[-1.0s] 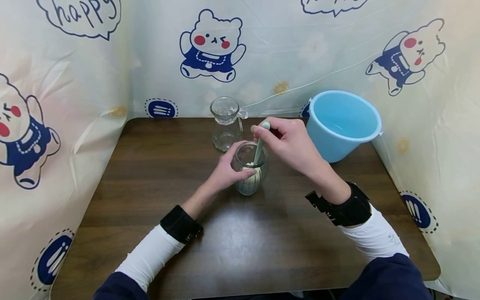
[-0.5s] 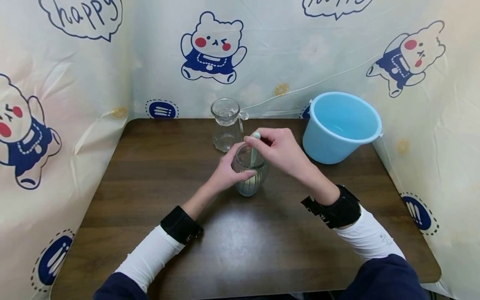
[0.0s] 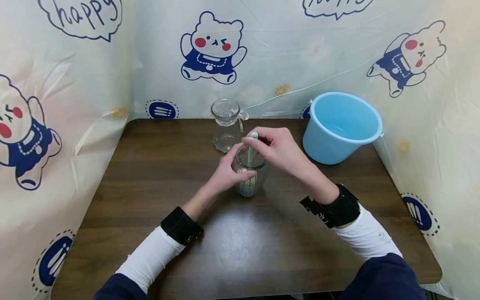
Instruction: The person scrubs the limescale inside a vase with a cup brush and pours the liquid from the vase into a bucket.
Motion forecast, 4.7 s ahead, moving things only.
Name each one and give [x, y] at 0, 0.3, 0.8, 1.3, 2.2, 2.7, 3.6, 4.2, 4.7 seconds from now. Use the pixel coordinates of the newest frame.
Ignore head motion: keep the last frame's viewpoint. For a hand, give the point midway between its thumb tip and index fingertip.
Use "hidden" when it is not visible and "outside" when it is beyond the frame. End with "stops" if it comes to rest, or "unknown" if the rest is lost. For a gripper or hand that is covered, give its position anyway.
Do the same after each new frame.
green-handled sponge cup brush: [250, 163] [249, 153] [254, 146] [254, 145] [251, 163] [255, 151] [263, 150] [256, 165] [259, 154]
right hand: [238, 143] [243, 128] [245, 124] [243, 129] [240, 146] [244, 133] [252, 127] [243, 149] [250, 132]

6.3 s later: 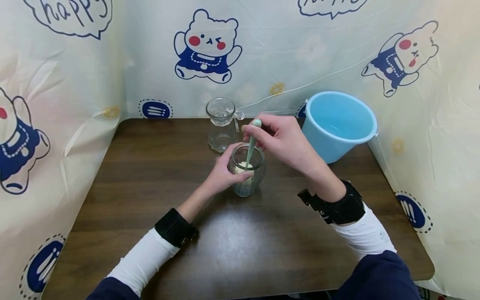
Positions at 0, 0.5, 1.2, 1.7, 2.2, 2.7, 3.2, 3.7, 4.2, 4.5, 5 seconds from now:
green-handled sponge cup brush: [250, 155] [246, 166] [249, 149] [246, 154] [243, 165] [250, 145] [252, 150] [248, 165] [255, 149] [257, 148] [253, 163]
right hand: [239, 134] [233, 152] [245, 123] [238, 133] [233, 147] [245, 123] [242, 131] [238, 147] [245, 130] [248, 128] [241, 146]

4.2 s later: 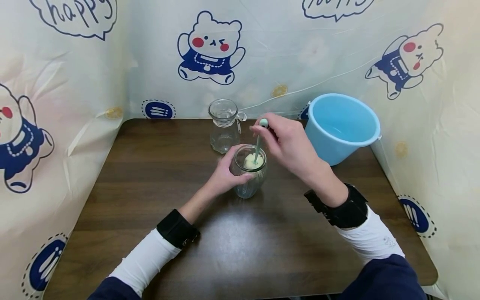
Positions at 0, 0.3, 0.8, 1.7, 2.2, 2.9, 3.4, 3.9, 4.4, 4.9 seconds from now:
green-handled sponge cup brush: [257, 151] [260, 150] [255, 165] [264, 152] [257, 164] [257, 157] [251, 166] [249, 171] [256, 153] [250, 159]
right hand: [248, 131] [250, 130] [244, 147] [256, 129] [249, 148] [251, 134] [243, 147] [240, 155] [248, 126] [241, 137]

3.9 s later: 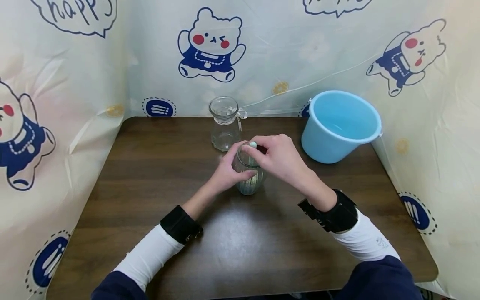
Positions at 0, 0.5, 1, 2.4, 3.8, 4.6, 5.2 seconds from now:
green-handled sponge cup brush: [251, 168] [257, 150] [252, 156] [254, 159] [322, 205] [326, 216] [327, 217]
right hand: [241, 152] [249, 122] [242, 134] [250, 134] [289, 171] [290, 184] [285, 175]

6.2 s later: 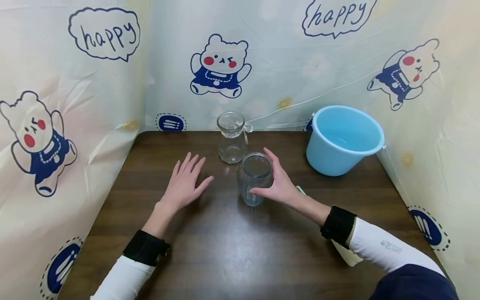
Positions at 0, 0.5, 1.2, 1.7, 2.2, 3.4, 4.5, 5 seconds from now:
ribbed clear glass vase: [255, 179] [256, 178] [306, 166] [386, 166] [440, 135] [394, 112] [403, 155] [330, 161]
right hand: [250, 169] [251, 169] [302, 155] [390, 150] [447, 116] [352, 122] [398, 133] [330, 147]

